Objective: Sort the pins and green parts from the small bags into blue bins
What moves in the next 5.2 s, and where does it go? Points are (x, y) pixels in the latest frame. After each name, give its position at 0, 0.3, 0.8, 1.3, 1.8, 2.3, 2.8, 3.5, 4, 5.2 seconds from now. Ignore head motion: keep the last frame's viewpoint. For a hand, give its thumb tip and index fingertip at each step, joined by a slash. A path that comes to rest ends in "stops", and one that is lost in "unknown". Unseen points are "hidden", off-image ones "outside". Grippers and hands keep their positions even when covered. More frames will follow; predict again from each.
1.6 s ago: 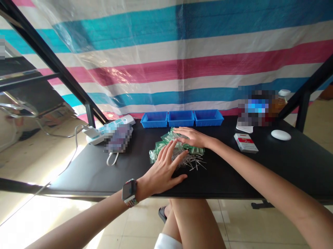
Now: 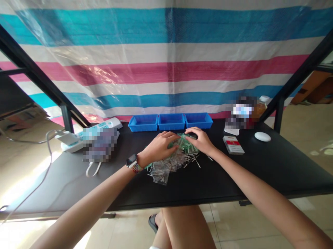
small clear bag of pins: hidden hidden (176, 140) (177, 140) (176, 138) (175, 140) (172, 140) (142, 119) (146, 125) (146, 125)
left hand: (178, 146)/(183, 139) (174, 141)/(177, 138) (176, 137)/(174, 137) (177, 138)/(174, 139) (174, 135)/(166, 143) (171, 131)/(172, 145) (172, 142)/(176, 138) (144, 121)/(142, 122) (148, 124)/(146, 123) (172, 137)/(170, 146)
right hand: (185, 137)/(185, 136) (183, 140)/(181, 139) (178, 142)/(177, 140) (180, 137)/(178, 137) (180, 137)/(181, 140) (181, 137)/(178, 138) (181, 142)/(175, 138) (183, 144)/(182, 141) (187, 135)/(185, 130) (181, 141)/(182, 141)

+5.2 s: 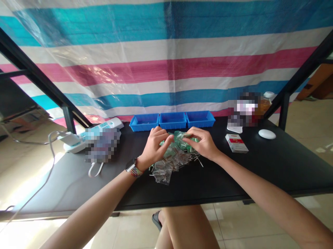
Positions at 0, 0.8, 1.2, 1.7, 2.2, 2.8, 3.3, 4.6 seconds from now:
small green bag of parts: (180, 139) (177, 136) (194, 120) (201, 120) stops
small clear bag of pins: hidden hidden hidden (170, 136) (175, 138) (176, 142) (150, 119) (146, 123)
left hand: (174, 136)/(172, 146) (177, 138)/(176, 134) (171, 139)/(173, 136) (169, 138)/(170, 133) (177, 138)/(178, 130) (178, 139)/(178, 141) (148, 119)/(147, 118) (175, 135)/(169, 149)
right hand: (183, 140)/(184, 140) (181, 141)/(181, 137) (196, 124)/(198, 125) (197, 127)/(194, 128) (180, 142)/(182, 138) (184, 141)/(178, 141) (187, 139)/(186, 136) (183, 138)/(185, 139)

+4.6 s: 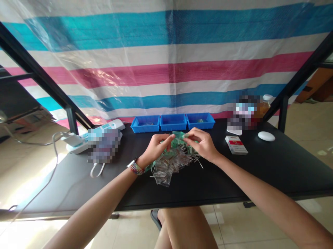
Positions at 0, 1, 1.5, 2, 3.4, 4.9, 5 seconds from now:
small green bag of parts: (178, 138) (180, 138) (198, 122) (198, 122) (198, 122) hidden hidden
small green bag of parts: hidden hidden hidden (177, 137) (181, 132) (200, 121) (200, 121)
left hand: (176, 137)/(169, 150) (177, 140)/(178, 137) (170, 144)/(174, 139) (170, 134)/(168, 132) (174, 136)/(176, 135) (175, 142)/(177, 141) (176, 142)/(178, 139)
right hand: (184, 140)/(185, 141) (183, 141)/(186, 142) (197, 126)/(200, 128) (186, 137)/(186, 135) (187, 134)/(190, 135) (188, 133)/(188, 127) (189, 132)/(189, 128)

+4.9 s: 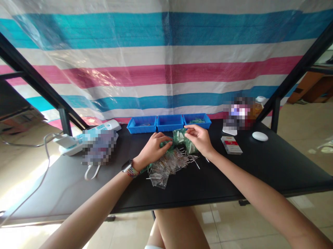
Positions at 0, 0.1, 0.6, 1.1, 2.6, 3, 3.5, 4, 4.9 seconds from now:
small green bag of parts: (180, 136) (180, 135) (176, 138) (175, 138) (194, 121) stops
left hand: (172, 143)/(173, 141) (173, 143)/(174, 140) (170, 139)/(169, 141) (167, 138)/(170, 132) (168, 145)/(172, 143) (168, 145)/(172, 144) (174, 143)/(173, 142) (170, 139)/(167, 145) (171, 138)/(172, 133)
right hand: (185, 134)/(184, 128) (185, 133)/(186, 129) (184, 133)/(179, 133) (180, 138)/(180, 131) (190, 137)/(187, 136) (189, 137)/(190, 137) (182, 137)/(186, 136) (179, 141)/(177, 141) (183, 135)/(185, 135)

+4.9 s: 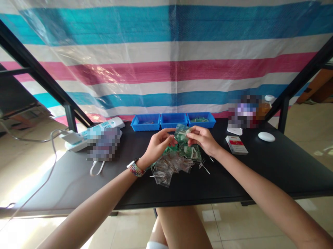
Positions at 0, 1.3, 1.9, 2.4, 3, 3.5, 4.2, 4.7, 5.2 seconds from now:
small green bag of parts: (182, 133) (200, 120) stops
thin metal pin: hidden hidden hidden (176, 136) (178, 124) hidden hidden hidden hidden
small green bag of parts: hidden hidden hidden hidden hidden (184, 138) (179, 135) (173, 136) (173, 134)
left hand: (175, 136)/(177, 131) (174, 136)/(174, 142) (179, 140)/(175, 142) (173, 134)/(170, 141) (171, 133)/(169, 138) (169, 135)/(168, 137) (178, 139)/(175, 137) (169, 131)/(169, 142) (174, 134)/(172, 140)
right hand: (187, 133)/(189, 133) (185, 140)/(188, 139) (183, 141)/(186, 140) (177, 137)/(182, 135) (181, 131)/(184, 129) (185, 139)/(182, 135) (176, 141)/(176, 129) (177, 138)/(177, 139) (178, 136)/(180, 134)

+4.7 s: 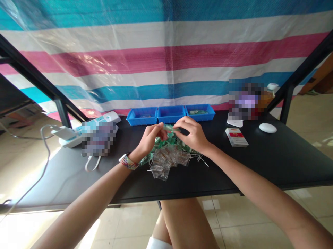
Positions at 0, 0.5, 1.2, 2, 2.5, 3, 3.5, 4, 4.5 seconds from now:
small green bag of parts: (169, 129) (170, 127) (199, 111) (199, 111) (199, 111) (199, 111) (199, 111) (199, 111) hidden
small green bag of parts: hidden hidden hidden (172, 134) (168, 130) (170, 127) (172, 129) (179, 120) (198, 111)
left hand: (165, 123)/(166, 135) (170, 127)/(169, 133) (167, 133)/(170, 130) (166, 136)/(168, 131) (168, 129)/(165, 124) (162, 120)/(160, 132) (171, 127)/(167, 131) (166, 125)/(168, 130) (169, 136)/(172, 131)
right hand: (174, 130)/(174, 132) (175, 129)/(177, 126) (186, 123)/(186, 126) (179, 133)/(177, 136) (173, 135)/(171, 130) (173, 131)/(174, 131) (178, 128)/(173, 124) (181, 120)/(183, 122) (181, 128)/(179, 130)

